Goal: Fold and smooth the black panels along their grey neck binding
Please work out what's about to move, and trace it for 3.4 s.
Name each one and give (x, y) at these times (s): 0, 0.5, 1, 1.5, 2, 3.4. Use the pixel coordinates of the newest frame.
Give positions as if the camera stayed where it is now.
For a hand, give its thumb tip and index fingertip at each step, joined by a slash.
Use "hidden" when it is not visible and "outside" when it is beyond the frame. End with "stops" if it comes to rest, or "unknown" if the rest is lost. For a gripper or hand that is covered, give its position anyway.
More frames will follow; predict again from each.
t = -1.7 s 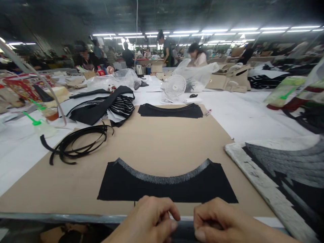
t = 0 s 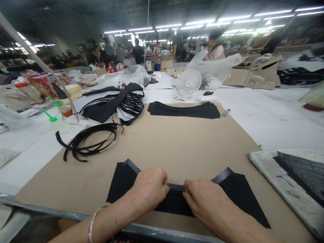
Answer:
black fabric panel with grey curved edge: (176, 202) (178, 202) (178, 202) (177, 202) (177, 202) (190, 200)
narrow black strip: (176, 192) (178, 192) (178, 191) (177, 192) (177, 191) (187, 192)
left hand: (164, 186)/(165, 190) (165, 186)/(165, 191) (166, 185)/(166, 190) (166, 185)/(167, 190) (167, 184)/(166, 190) (176, 203)/(183, 193)
right hand: (188, 189)/(190, 198) (190, 188)/(192, 198) (190, 188)/(191, 196) (190, 187)/(191, 196) (189, 187)/(190, 195) (208, 186)/(213, 184)

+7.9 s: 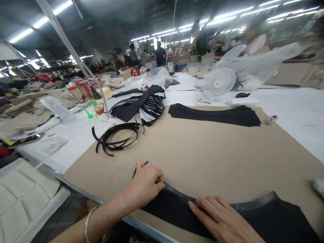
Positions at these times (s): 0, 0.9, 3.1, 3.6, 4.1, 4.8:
black fabric panel with grey curved edge: (186, 216) (181, 215) (162, 205) (161, 206) (161, 203) (159, 206)
narrow black strip: (185, 201) (180, 200) (162, 189) (162, 189) (162, 189) hidden
left hand: (162, 183)/(160, 188) (161, 183)/(160, 189) (141, 171)/(146, 166) (137, 182)/(150, 171) (145, 169)/(154, 162) (147, 169)/(151, 172)
right hand: (208, 217)/(190, 206) (199, 216)/(183, 205) unknown

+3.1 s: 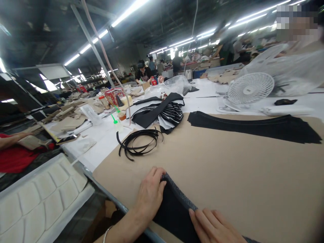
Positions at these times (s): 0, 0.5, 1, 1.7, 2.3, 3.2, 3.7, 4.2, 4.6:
black fabric panel with grey curved edge: (186, 227) (185, 227) (185, 224) (182, 227) (177, 226) (172, 219) stops
left hand: (162, 181)/(167, 177) (157, 193)/(171, 183) (166, 180)/(175, 174) (168, 181)/(172, 184) (164, 183)/(172, 186) (156, 186)/(164, 181) stops

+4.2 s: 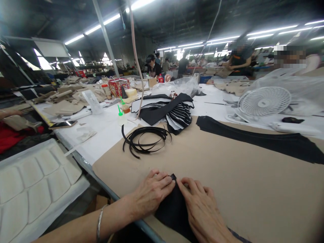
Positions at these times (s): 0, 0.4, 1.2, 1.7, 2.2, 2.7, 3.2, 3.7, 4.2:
black fabric panel with grey curved edge: (187, 229) (190, 230) (191, 228) (190, 227) (192, 228) (198, 229) (209, 238) outside outside
left hand: (169, 192)/(178, 185) (170, 192)/(178, 185) (169, 190)/(177, 184) (168, 190)/(177, 183) (167, 190)/(176, 182) (169, 191)/(177, 183) (166, 185)/(175, 185) (162, 174)/(165, 176) (182, 200)/(190, 203)
right hand: (192, 198)/(175, 181) (194, 198)/(176, 185) (192, 194)/(174, 185) (190, 193)/(173, 183) (187, 191)/(170, 177) (191, 190)/(172, 178) (195, 194)/(182, 181) (196, 204)/(190, 191) (198, 208)/(197, 205)

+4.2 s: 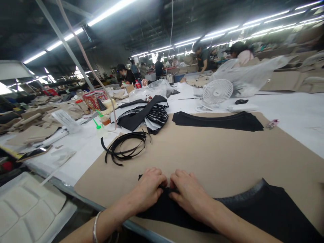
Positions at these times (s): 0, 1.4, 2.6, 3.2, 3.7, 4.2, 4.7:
black fabric panel with grey curved edge: (195, 223) (191, 221) (192, 222) (194, 223) (207, 224) (211, 222) (212, 223)
left hand: (160, 190)/(167, 190) (164, 192)/(173, 195) (152, 194)/(164, 187) (152, 191)/(162, 190) (176, 200)/(188, 201) (184, 203)/(195, 203) (184, 212)/(196, 202)
right hand: (174, 192)/(173, 190) (183, 198)/(176, 202) (184, 201)/(179, 204) (183, 201)/(178, 202) (196, 207)/(194, 201) (203, 204)/(202, 210) (206, 208)/(201, 211)

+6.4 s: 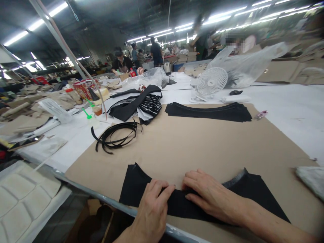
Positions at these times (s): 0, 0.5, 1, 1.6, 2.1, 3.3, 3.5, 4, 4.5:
black fabric panel with grey curved edge: (192, 208) (193, 209) (188, 213) (187, 211) (189, 210) (189, 208) (188, 210) (184, 214) (185, 211)
left hand: (164, 198)/(177, 189) (170, 211)/(182, 199) (171, 219)/(180, 203) (169, 215)/(177, 198) (170, 216)/(177, 199) (171, 218)/(179, 198) stops
right hand: (189, 196)/(186, 196) (190, 195)/(186, 195) (176, 194)/(179, 198) (177, 189)/(179, 195) (185, 193)/(182, 189) (181, 183)/(179, 185) (177, 188)/(176, 192) (171, 191)/(175, 198) (172, 183)/(176, 190)

